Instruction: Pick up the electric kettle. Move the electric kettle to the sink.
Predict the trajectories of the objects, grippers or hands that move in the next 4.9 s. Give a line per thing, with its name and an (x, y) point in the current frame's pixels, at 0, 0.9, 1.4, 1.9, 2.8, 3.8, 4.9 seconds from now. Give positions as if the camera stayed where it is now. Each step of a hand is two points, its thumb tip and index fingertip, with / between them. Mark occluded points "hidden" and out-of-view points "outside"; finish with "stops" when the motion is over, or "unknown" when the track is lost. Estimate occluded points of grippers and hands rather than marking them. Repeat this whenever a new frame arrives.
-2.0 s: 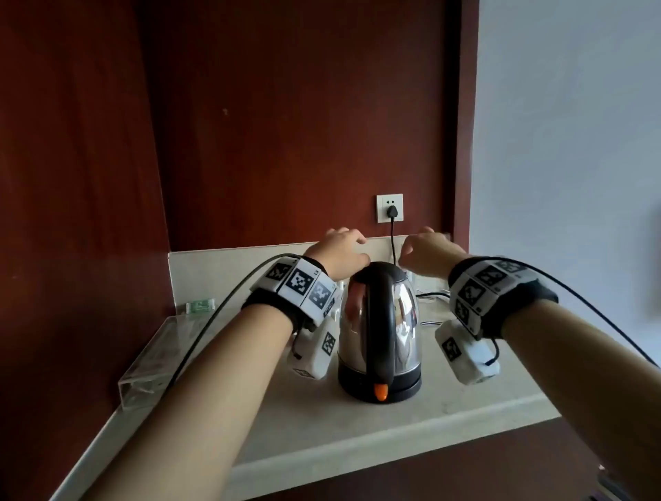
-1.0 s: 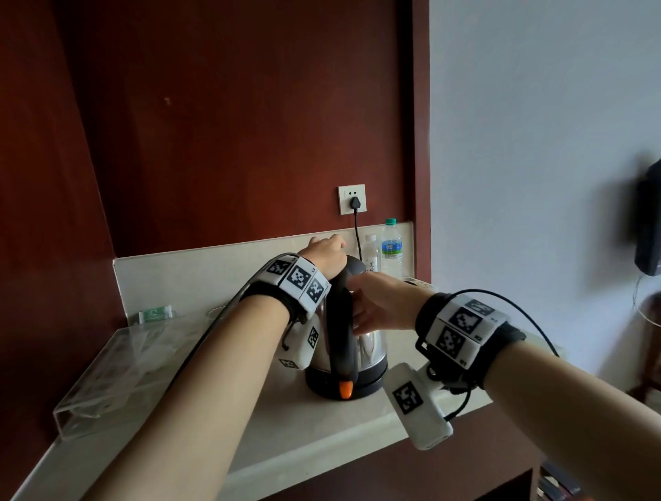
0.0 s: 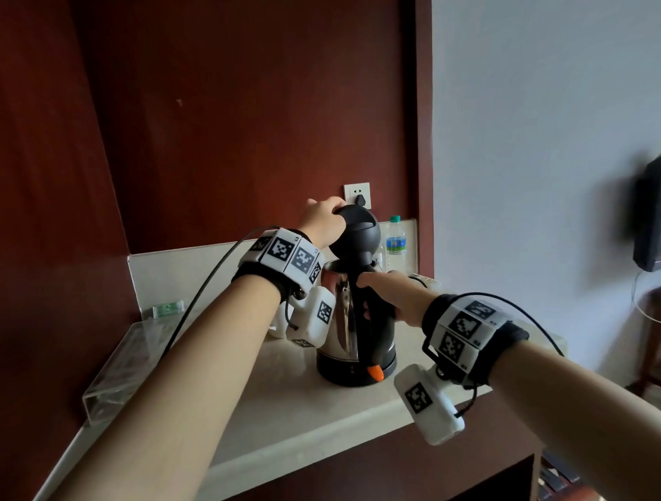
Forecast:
stainless steel electric kettle: (356, 321) (362, 316) (355, 318) (354, 319) (311, 278) (201, 344) hidden
left hand: (334, 224)/(345, 209) (370, 223)/(375, 220) (311, 260)/(320, 249) (316, 283)/(327, 289) (264, 274)/(278, 276) (110, 380)/(143, 388) unknown
right hand: (361, 287)/(362, 293) (377, 257)/(395, 261) (370, 257)/(386, 262) (360, 253)/(385, 270) (324, 195)/(350, 213) (196, 226)/(236, 249) unknown

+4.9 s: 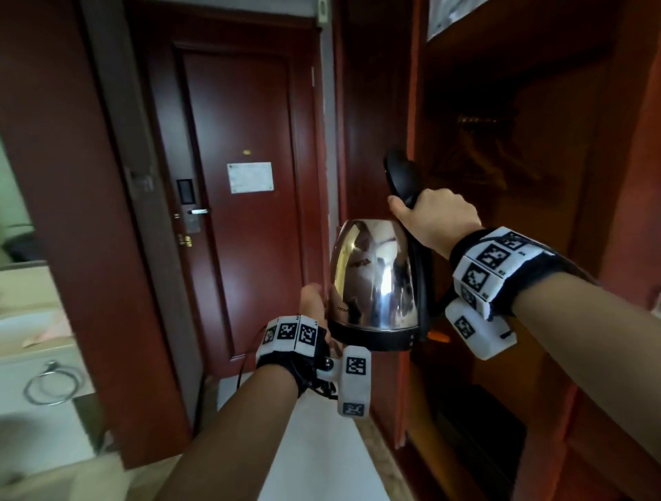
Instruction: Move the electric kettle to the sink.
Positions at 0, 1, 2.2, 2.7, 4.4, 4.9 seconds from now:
stainless steel electric kettle: (376, 284) (171, 277) (52, 276) (12, 275) outside outside
left hand: (329, 286)/(339, 298) (135, 295)/(130, 297) (11, 294)/(26, 298) outside outside unknown
right hand: (393, 196)/(420, 217) (165, 213)/(194, 224) (36, 227)/(64, 235) outside/(20, 237) outside outside

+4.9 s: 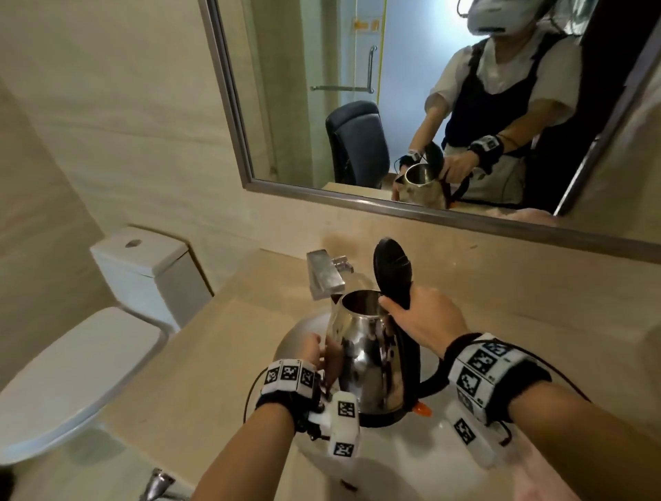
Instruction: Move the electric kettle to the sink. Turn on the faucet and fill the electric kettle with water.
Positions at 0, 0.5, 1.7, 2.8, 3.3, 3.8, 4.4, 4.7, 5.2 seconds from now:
stainless steel electric kettle: (369, 356) (357, 359) (327, 339) stops
right hand: (381, 296)/(400, 305) (375, 309)/(392, 324) (347, 297)/(361, 309) (343, 295)/(356, 305) (342, 294)/(355, 306) (341, 296)/(355, 308) (343, 298)/(355, 311) stops

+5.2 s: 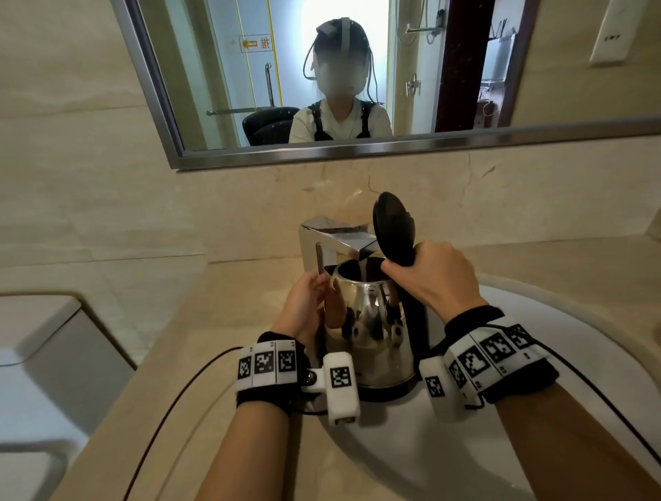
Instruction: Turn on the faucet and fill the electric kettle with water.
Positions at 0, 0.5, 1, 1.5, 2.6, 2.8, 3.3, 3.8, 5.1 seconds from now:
left hand: (317, 273)/(334, 280) (330, 282)/(346, 268) (331, 286)/(349, 269) (330, 287)/(345, 269) (331, 275)/(349, 279) (331, 274)/(347, 279) stops
right hand: (383, 258)/(406, 275) (380, 252)/(404, 264) (381, 259)/(403, 273) (381, 262)/(403, 276) (373, 249)/(400, 258) (378, 252)/(400, 261) (376, 252)/(396, 259) (375, 254)/(396, 261) (378, 257)/(399, 265)

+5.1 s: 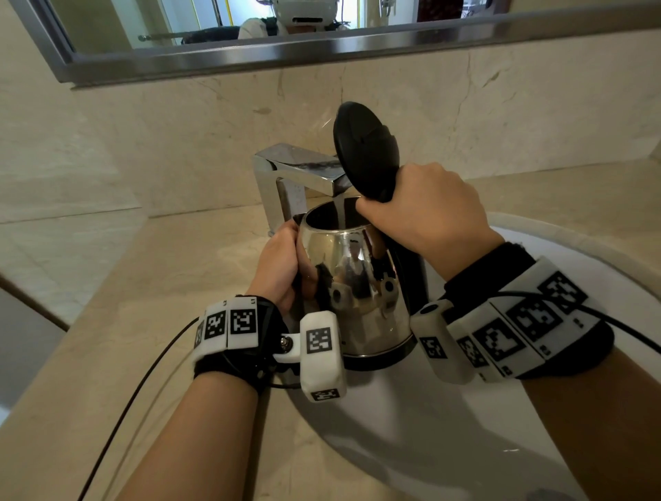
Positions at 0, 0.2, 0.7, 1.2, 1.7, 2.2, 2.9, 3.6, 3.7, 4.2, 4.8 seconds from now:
right hand: (359, 190)/(386, 200) (361, 191)/(388, 200) (361, 193)/(385, 203) (362, 194)/(389, 205) (363, 194)/(388, 205) (364, 193)/(389, 205) (366, 195)/(391, 207) (369, 197)/(392, 212) stops

